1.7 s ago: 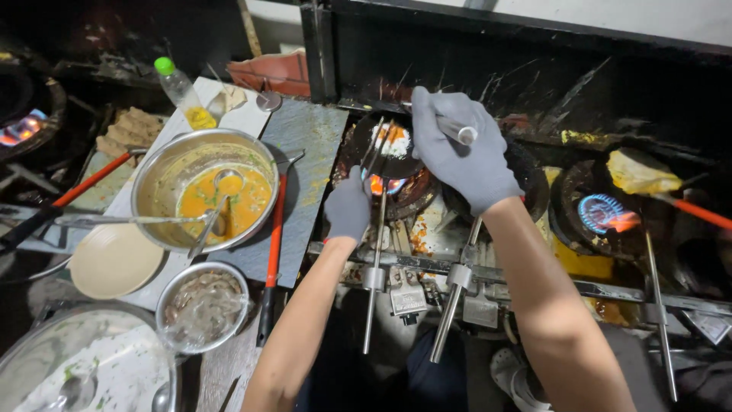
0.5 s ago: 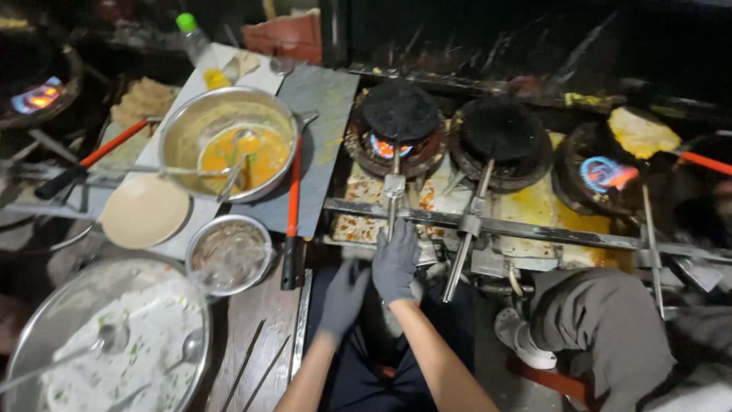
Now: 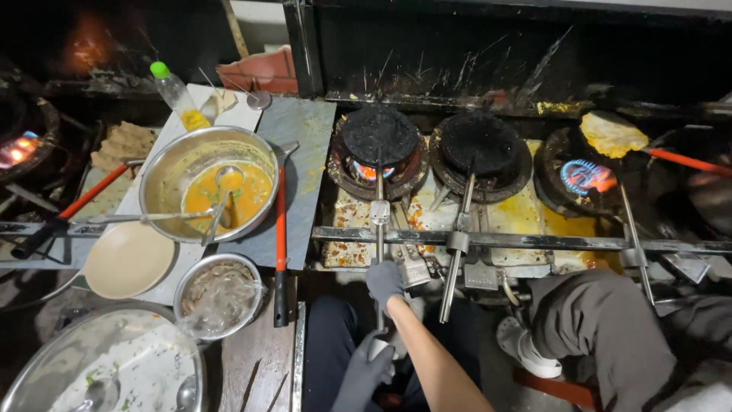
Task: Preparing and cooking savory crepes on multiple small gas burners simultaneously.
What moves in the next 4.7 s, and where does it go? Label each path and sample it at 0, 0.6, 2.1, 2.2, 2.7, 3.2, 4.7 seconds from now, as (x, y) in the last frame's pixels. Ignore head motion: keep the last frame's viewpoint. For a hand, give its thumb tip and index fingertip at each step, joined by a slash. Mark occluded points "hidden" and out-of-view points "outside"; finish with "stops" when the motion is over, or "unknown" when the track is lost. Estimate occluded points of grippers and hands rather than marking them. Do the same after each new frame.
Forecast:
orange-handled spatula: (281, 229) (281, 229) (280, 229) (282, 226) (301, 227) (291, 231) (291, 231)
metal locking ring: (380, 349) (381, 265) (378, 237) stops
left hand: (393, 343)/(392, 330) (391, 287)/(385, 281) (289, 290)/(276, 280) (283, 293)/(275, 280) (296, 287)/(306, 294) (369, 311)/(352, 291) (385, 294)/(379, 286)

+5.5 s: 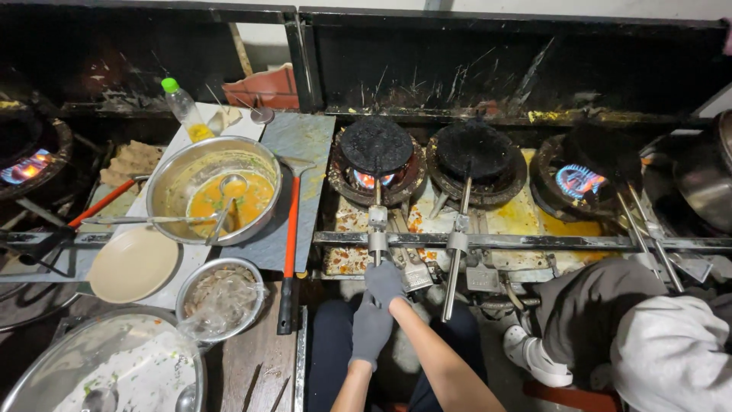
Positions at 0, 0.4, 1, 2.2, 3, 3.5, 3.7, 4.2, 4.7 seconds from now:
left hand: (386, 299)/(378, 290) (385, 298)/(378, 291) (386, 298)/(379, 290) (388, 299)/(382, 291) (374, 316)/(365, 302) (406, 315)/(397, 286) (390, 311)/(382, 287) (390, 297)/(385, 287) (391, 295)/(385, 291)

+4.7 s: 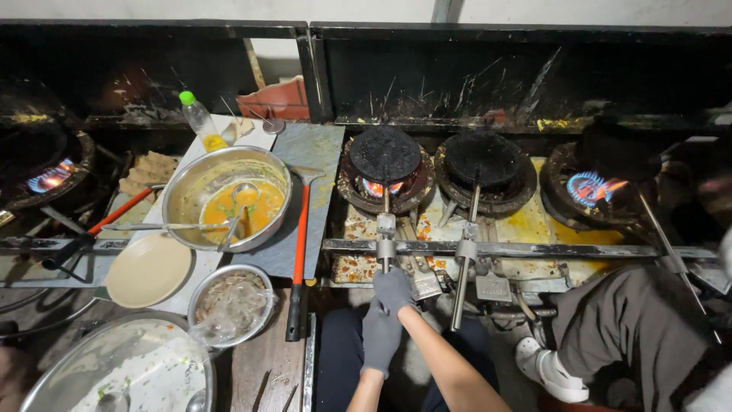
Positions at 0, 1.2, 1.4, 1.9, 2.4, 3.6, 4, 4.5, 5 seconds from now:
round black crepe iron with long handles: (385, 162) (387, 159) (388, 160) (379, 160) (382, 164) (365, 179) (381, 157) (380, 148) (382, 145)
orange-handled spatula: (301, 247) (301, 247) (301, 247) (301, 247) (301, 247) (347, 246) (353, 211) (366, 185) (373, 206)
metal locking ring: (385, 248) (387, 243) (388, 242) (381, 286) hidden (380, 257) stops
left hand: (394, 304)/(389, 300) (392, 293)/(385, 286) (393, 293)/(390, 299) (392, 307)/(387, 312) (386, 340)/(367, 321) (334, 311)/(323, 292) (334, 250)/(335, 239) (361, 200)/(360, 206) (359, 233)/(368, 236)
right hand: (379, 270)/(385, 277) (373, 237)/(383, 254) (373, 237)/(378, 256) (376, 269)/(383, 280) (375, 261)/(378, 264) (366, 160)/(375, 186) (342, 62)/(361, 99) (343, 48)/(358, 61) (351, 28)/(370, 54)

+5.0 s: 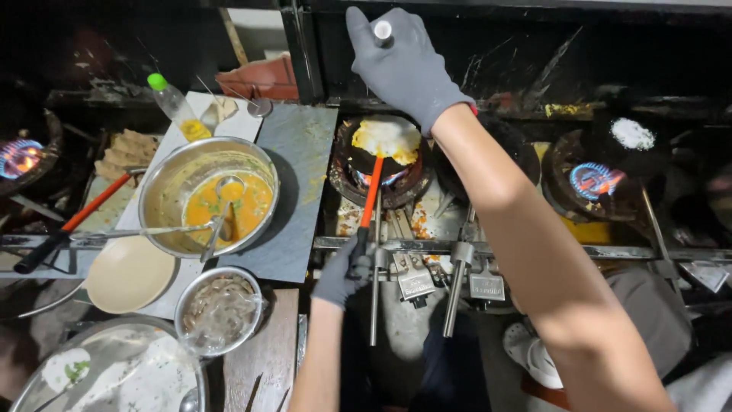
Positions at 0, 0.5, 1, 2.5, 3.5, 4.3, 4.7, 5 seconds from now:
round black crepe iron with long handles: (383, 160) (380, 154) (383, 161) (361, 161) (349, 169) (377, 144) (388, 132) (390, 132)
orange-handled spatula: (371, 200) (339, 207) (378, 210) (290, 232) stops
small metal ladle: (218, 224) (218, 224) (218, 224) (219, 212) (221, 222) (306, 148) (377, 129) (379, 130)
left hand: (356, 235)/(364, 238) (345, 268)/(334, 250) (374, 273)/(363, 249) (215, 237)/(202, 237) (174, 234)/(188, 232) (257, 148)/(261, 155) (358, 127)/(360, 130) (365, 131)/(365, 128)
right hand: (350, 23)/(372, 52) outside/(368, 1) (360, 13)/(368, 6) outside/(396, 19) (366, 2)/(376, 40) outside/(392, 1) outside outside

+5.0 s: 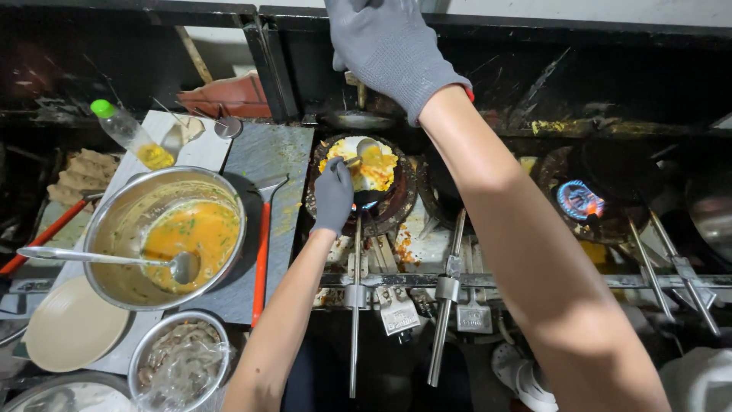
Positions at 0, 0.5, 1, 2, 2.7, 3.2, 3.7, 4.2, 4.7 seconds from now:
round black crepe iron with long handles: (363, 181) (357, 185) (360, 183) (357, 178) (357, 182) (360, 184) (359, 182) (355, 187) (354, 203)
small metal ladle: (357, 159) (340, 180) (337, 154) (325, 157) (344, 181) (330, 181) (334, 146) (360, 177) (309, 179)
left hand: (341, 163)/(341, 159) (317, 193)/(319, 186) (328, 181)/(326, 166) (309, 167)/(310, 169) (315, 184)/(318, 180) (317, 187)/(318, 182) (327, 155)/(314, 148) (337, 176)/(337, 175) (303, 233)/(299, 217)
right hand: (344, 33)/(344, 12) (317, 13)/(336, 33) (316, 13)/(330, 14) outside/(326, 10) (354, 18)/(364, 69) (345, 29)/(348, 41) (343, 8)/(349, 19) (336, 27)/(352, 92) (338, 156)/(360, 190)

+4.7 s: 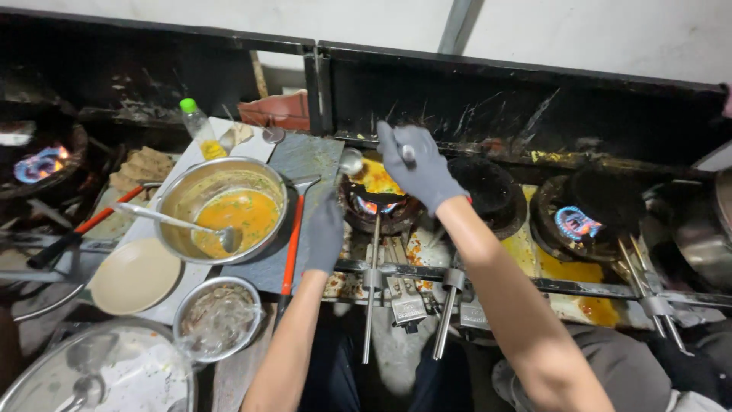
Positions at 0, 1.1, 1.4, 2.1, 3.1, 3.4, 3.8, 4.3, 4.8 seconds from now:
orange-handled spatula: (292, 254) (292, 254) (292, 254) (292, 254) (292, 254) (292, 254) (292, 254) (303, 252) (341, 314)
small metal ladle: (344, 172) (220, 248) stops
left hand: (337, 209)/(335, 197) (376, 348)/(371, 355) (377, 347)/(372, 355) (378, 345)/(375, 354) (377, 345)/(373, 355) (377, 345)/(374, 353) (322, 320)/(309, 315) (304, 308)/(294, 308) (333, 381)/(343, 381)
right hand: (381, 131)/(392, 163) (366, 315)/(370, 313) (366, 321)/(368, 315) (370, 317)/(364, 316) (366, 315)/(364, 313) (368, 314)/(365, 311) (380, 318)/(379, 309) (365, 315)/(368, 311) (366, 318)/(370, 314)

